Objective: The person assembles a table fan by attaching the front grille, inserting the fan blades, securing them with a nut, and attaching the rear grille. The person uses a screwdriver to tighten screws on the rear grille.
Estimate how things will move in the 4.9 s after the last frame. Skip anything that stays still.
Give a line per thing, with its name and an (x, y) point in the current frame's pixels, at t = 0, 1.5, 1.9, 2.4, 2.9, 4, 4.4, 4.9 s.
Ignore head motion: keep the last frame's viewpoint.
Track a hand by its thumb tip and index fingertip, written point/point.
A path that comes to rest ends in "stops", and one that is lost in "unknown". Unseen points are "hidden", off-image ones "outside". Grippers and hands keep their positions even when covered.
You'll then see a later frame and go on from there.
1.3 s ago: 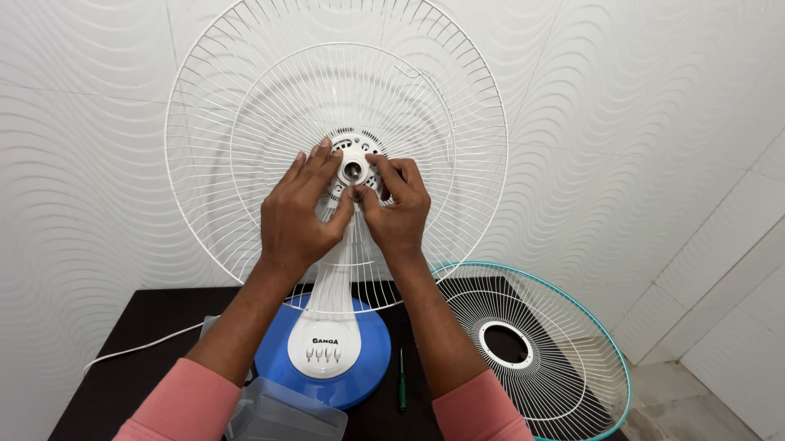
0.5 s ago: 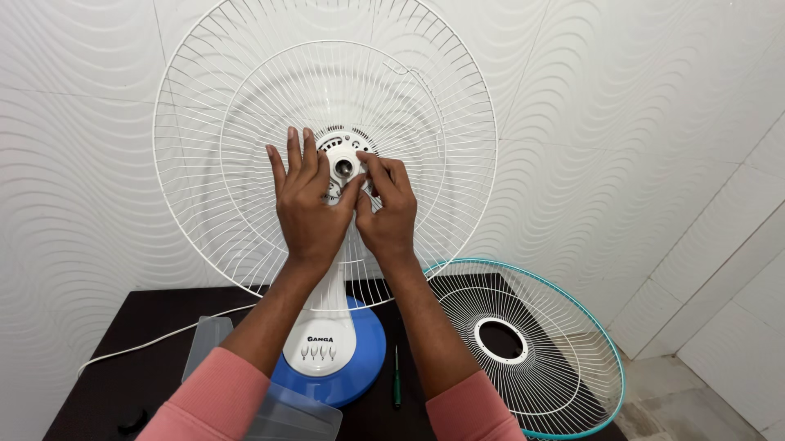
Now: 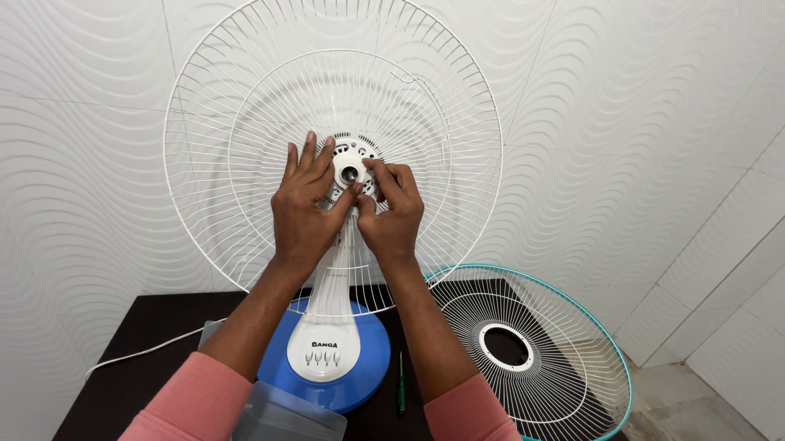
translucent three-blade fan propeller: (255, 402) (255, 402) (255, 402) (255, 402) (255, 402) outside (180, 403) (280, 316)
left hand: (358, 186)/(342, 165) (353, 177)/(333, 157) (351, 216)/(328, 166) (278, 242)/(249, 199) (229, 337)/(228, 316) outside/(206, 428) (136, 401)/(139, 375) (252, 299)/(250, 277)
right hand: (362, 190)/(365, 159) (360, 194)/(366, 168) (356, 200)/(367, 165) (366, 217)/(384, 168) (356, 278)/(362, 241) outside/(292, 398) (328, 376)/(315, 329) (321, 314)/(338, 262)

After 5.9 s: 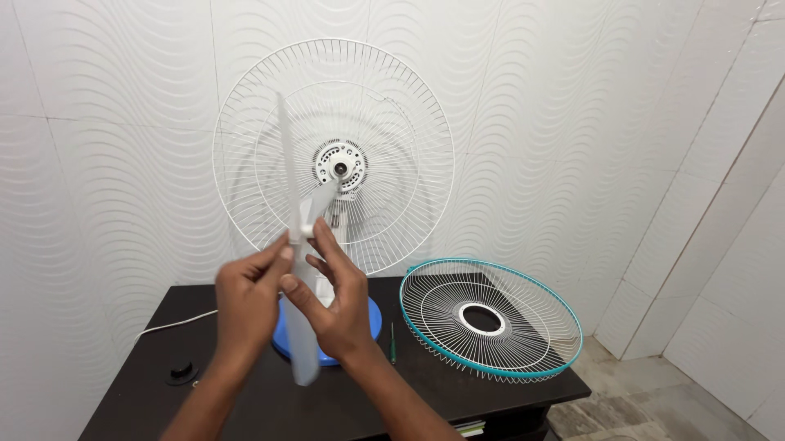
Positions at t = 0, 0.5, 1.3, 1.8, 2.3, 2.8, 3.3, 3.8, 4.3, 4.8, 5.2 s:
translucent three-blade fan propeller: (302, 232) (351, 209) (351, 178) (352, 176) (349, 173) (349, 175) (349, 175) (346, 169) (338, 162) stops
black blade cap nut: (182, 372) (182, 372) (182, 372) (182, 372) (182, 372) (182, 372) (182, 372) (182, 372) (182, 372) (200, 359) (270, 327)
left hand: (287, 251)/(289, 231) (314, 238)/(309, 238) (341, 187)/(336, 183) (339, 184)/(335, 182) (337, 182)/(331, 179) (336, 182)/(331, 182) (337, 182)/(333, 186) (330, 181)/(322, 191) (219, 286)/(212, 281) (217, 355)/(195, 350) (278, 336)/(268, 311)
right hand: (285, 280)/(318, 223) (378, 219)/(368, 205) (356, 190)/(365, 179) (358, 186)/(368, 171) (354, 185)/(362, 173) (354, 185)/(367, 174) (353, 186)/(382, 177) (360, 188)/(386, 173) (347, 229)/(364, 207) (311, 328)/(308, 319) (300, 338)/(290, 313)

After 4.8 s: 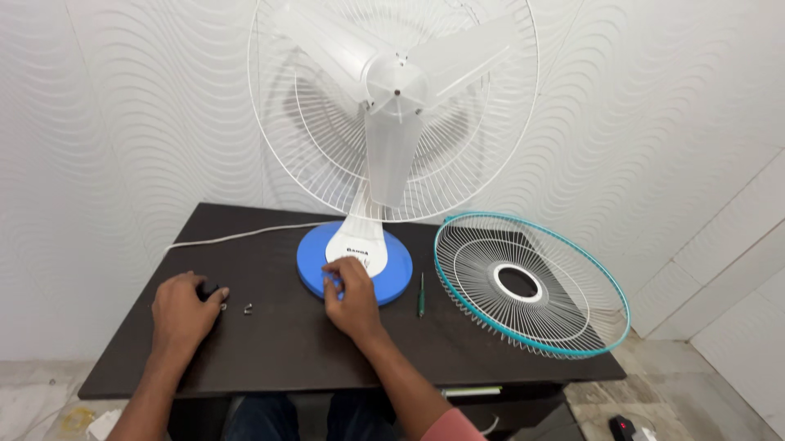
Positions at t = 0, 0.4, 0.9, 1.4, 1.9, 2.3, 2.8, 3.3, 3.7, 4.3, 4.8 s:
black blade cap nut: (207, 290) (284, 273) (308, 276) (342, 263) (331, 266) (352, 199) (392, 100) stops
left hand: (225, 289)/(203, 279) (291, 282)/(283, 254) (294, 278)/(293, 250) (153, 268)/(180, 259) (265, 266)/(264, 255) (302, 219)/(298, 206) (356, 144)/(349, 134) (355, 140)/(350, 112) (387, 152)/(380, 74) (387, 142)/(383, 79) (387, 143)/(382, 79)
right hand: (327, 280)/(325, 270) (315, 289)/(307, 261) (316, 284)/(312, 261) (346, 273)/(344, 248) (331, 277)/(337, 254) (348, 216)/(365, 193) (381, 111)/(397, 90) (392, 117)/(396, 91) (385, 117)/(398, 99) (386, 121)/(398, 98) (398, 128)/(385, 96)

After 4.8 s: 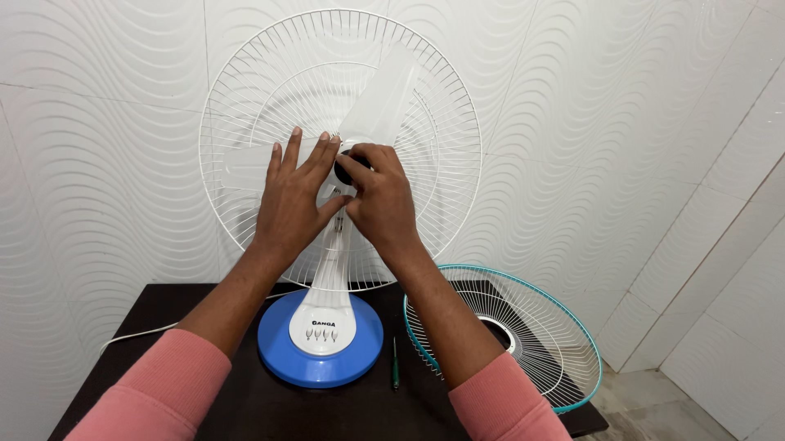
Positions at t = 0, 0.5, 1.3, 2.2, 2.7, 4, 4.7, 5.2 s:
right hand: (358, 187)/(340, 157) (358, 190)/(336, 156) (352, 184)/(347, 158) (351, 183)/(353, 161) (345, 193)/(335, 161) (343, 188)/(355, 158) stops

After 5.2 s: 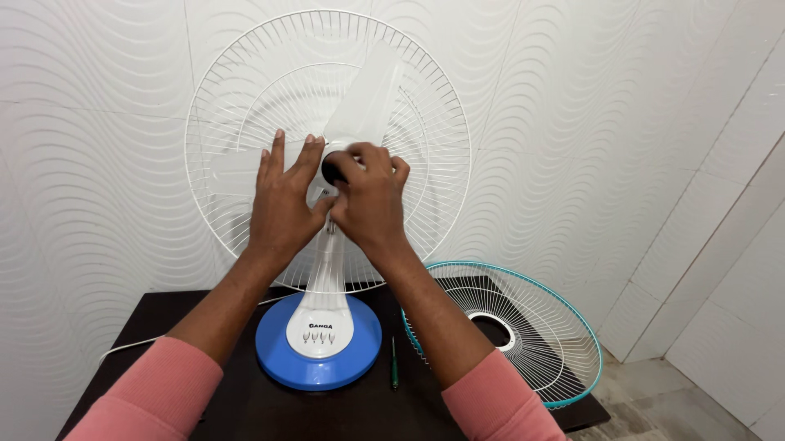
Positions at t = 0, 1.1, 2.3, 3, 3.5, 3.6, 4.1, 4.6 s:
left hand: (331, 198)/(320, 141) (330, 200)/(320, 143) (301, 194)/(296, 176) (326, 151)/(303, 149) (326, 152)/(323, 158) (325, 152)/(322, 158) (325, 154)/(326, 164) (323, 152)/(327, 168)
right hand: (334, 184)/(334, 161) (330, 182)/(343, 163) (333, 185)/(344, 165) (330, 192)/(349, 166) (335, 195)/(328, 176) (338, 208)/(331, 179) (332, 195)/(328, 178) (338, 193)/(334, 170)

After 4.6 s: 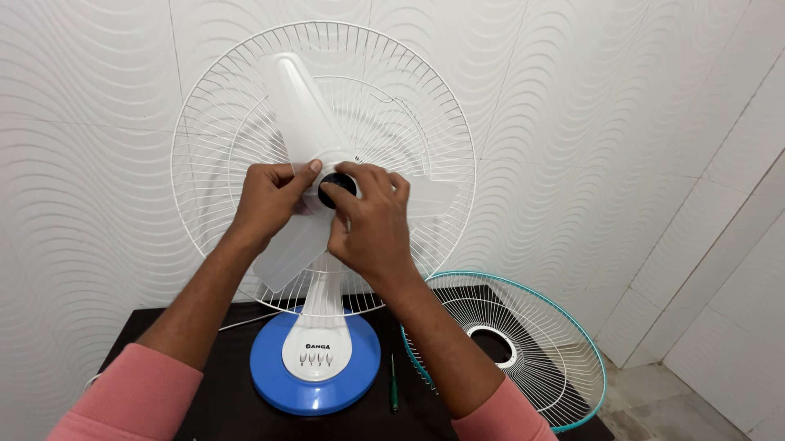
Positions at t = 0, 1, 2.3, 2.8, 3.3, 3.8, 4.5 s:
translucent three-blade fan propeller: (336, 186) (332, 192) (340, 191) (341, 189) (341, 192) (341, 185) (336, 167)
black blade cap nut: (336, 191) (331, 195) (336, 193) (339, 189) (342, 191) (345, 187) (337, 168)
left hand: (318, 166)/(323, 182) (320, 169)/(317, 205) (330, 166)/(324, 204) (329, 167)/(331, 203) (332, 167)/(326, 207) (318, 188)/(311, 188) (274, 344)/(264, 311)
right hand: (334, 211)/(330, 187) (337, 202)/(333, 189) (339, 200)/(338, 197) (331, 193)/(338, 195) (338, 200)/(340, 205) (340, 206)/(347, 175) (365, 305)/(372, 273)

